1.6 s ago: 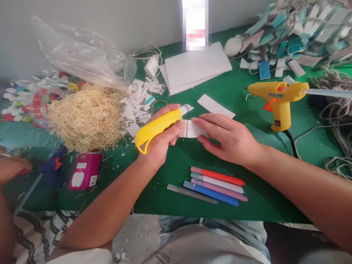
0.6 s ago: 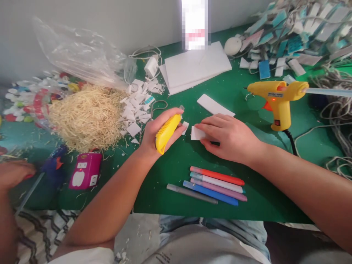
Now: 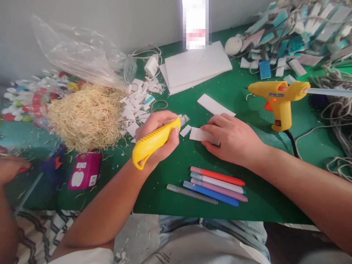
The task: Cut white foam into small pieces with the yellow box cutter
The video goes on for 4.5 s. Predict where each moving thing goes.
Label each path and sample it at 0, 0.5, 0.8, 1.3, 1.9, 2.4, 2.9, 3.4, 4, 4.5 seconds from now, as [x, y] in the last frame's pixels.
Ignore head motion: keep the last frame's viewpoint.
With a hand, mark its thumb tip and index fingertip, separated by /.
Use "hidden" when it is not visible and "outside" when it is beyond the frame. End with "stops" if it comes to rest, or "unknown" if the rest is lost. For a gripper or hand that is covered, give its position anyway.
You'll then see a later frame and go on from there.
yellow box cutter: [157, 139] [158, 138] [158, 140] [160, 141] [169, 131] [174, 134] [173, 131] [178, 134] stops
white foam strip: [200, 135] [195, 131] stops
left hand: [177, 125]/[176, 117] [178, 123]/[176, 119] [176, 124]/[177, 119] [178, 125]/[181, 121] [180, 133]/[179, 118] [183, 134]/[182, 122] [184, 134]/[181, 120] [188, 138]/[186, 122] stops
right hand: [205, 138]/[202, 133] [200, 137]/[196, 130] [203, 136]/[197, 131] [201, 136]/[195, 130] [203, 135]/[196, 129] [203, 135]/[196, 130] [203, 135]/[196, 129] [203, 135]/[196, 130] [203, 136]/[196, 130] [203, 136]/[193, 129]

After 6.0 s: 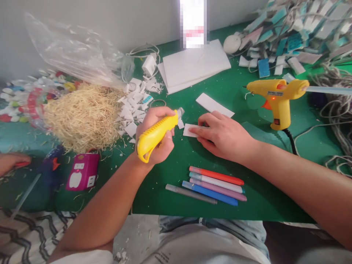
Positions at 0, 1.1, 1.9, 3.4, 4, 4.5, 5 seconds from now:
yellow box cutter: [157, 133] [174, 146] [173, 150] [173, 142] [174, 141] [174, 144] [172, 152]
left hand: [174, 128]/[173, 115] [182, 140]/[191, 131] [182, 140]/[190, 134] [184, 132]/[190, 122] [193, 131]/[189, 124] [188, 129]/[193, 125] [185, 135]/[192, 132]

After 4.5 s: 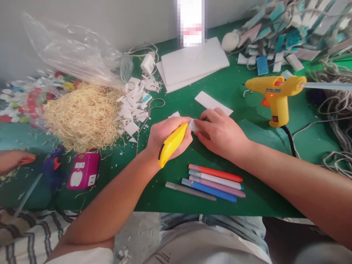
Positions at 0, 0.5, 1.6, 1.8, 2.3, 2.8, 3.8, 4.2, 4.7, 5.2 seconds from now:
yellow box cutter: [173, 142] [172, 150] [158, 124] [158, 124] [157, 133] [162, 138] [172, 138] [177, 141] [178, 138] [168, 141]
left hand: [187, 127]/[192, 123] [184, 133]/[191, 129] [182, 117]/[177, 108] [182, 116]/[181, 109] [176, 119]/[175, 112] [181, 126]/[182, 118] [189, 129]/[189, 120] [194, 131]/[194, 123] [192, 122]/[198, 118] [188, 123]/[194, 119]
right hand: [197, 130]/[195, 128] [196, 130]/[194, 128] [198, 130]/[184, 108] [196, 133]/[184, 112] [201, 130]/[190, 110] [202, 130]/[192, 108] [201, 129]/[195, 111] [200, 129]/[201, 126] stops

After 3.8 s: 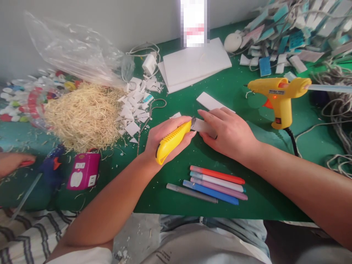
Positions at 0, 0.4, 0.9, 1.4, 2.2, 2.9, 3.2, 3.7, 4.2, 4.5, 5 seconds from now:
yellow box cutter: [174, 139] [179, 143] [180, 139] [170, 142] [178, 138] [171, 142] [171, 143] [169, 153] [165, 144] [166, 144] [169, 146]
left hand: [191, 131]/[191, 121] [196, 133]/[196, 124] [195, 123]/[200, 119] [190, 124]/[196, 120] [195, 124]/[198, 118] [189, 126]/[193, 124] [190, 127]/[194, 125] [187, 133]/[192, 133] [188, 127]/[190, 121] [188, 127]/[190, 122] [191, 129]/[192, 124]
right hand: [203, 130]/[196, 112] [202, 130]/[202, 127] [201, 130]/[202, 128] [200, 130]/[201, 129] [200, 130]/[201, 128] [200, 129]/[200, 128] [200, 130]/[201, 129] [200, 129]/[200, 128] [201, 129]/[197, 125] stops

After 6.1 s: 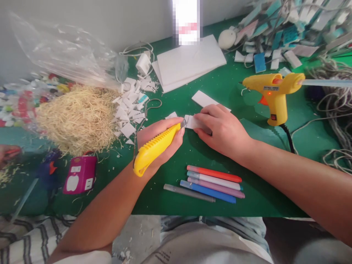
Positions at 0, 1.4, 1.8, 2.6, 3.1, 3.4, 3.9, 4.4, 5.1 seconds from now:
yellow box cutter: [158, 147] [146, 151] [147, 150] [152, 149] [160, 141] [167, 148] [167, 153] [161, 148] [160, 146]
left hand: [182, 128]/[183, 121] [175, 127]/[177, 121] [175, 127]/[178, 122] [180, 128]/[179, 119] [186, 127]/[184, 120] [187, 130]/[189, 125] [183, 132]/[189, 131] [186, 128]/[187, 124] [182, 128]/[186, 125]
right hand: [198, 127]/[193, 125] [198, 125]/[189, 117] [197, 124]/[187, 115] [196, 125]/[187, 118] [195, 128]/[191, 123] stops

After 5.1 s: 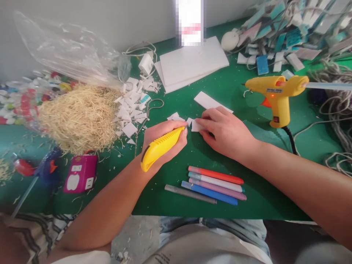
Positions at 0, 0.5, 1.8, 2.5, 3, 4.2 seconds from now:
yellow box cutter: [162, 147] [164, 145] [147, 143] [143, 148] [147, 150] [164, 145]
white foam strip: [197, 126] [200, 127] [199, 133] [183, 147] [200, 133] [196, 133]
left hand: [184, 128]/[188, 126] [189, 129]/[189, 122] [173, 121]/[173, 113] [169, 121]/[171, 114] [173, 126]/[177, 118] [189, 130]/[189, 123]
right hand: [202, 129]/[194, 125] [207, 130]/[195, 126] [198, 137]/[194, 125] [190, 147]/[183, 143] [200, 137]/[196, 129] [198, 137]/[195, 134]

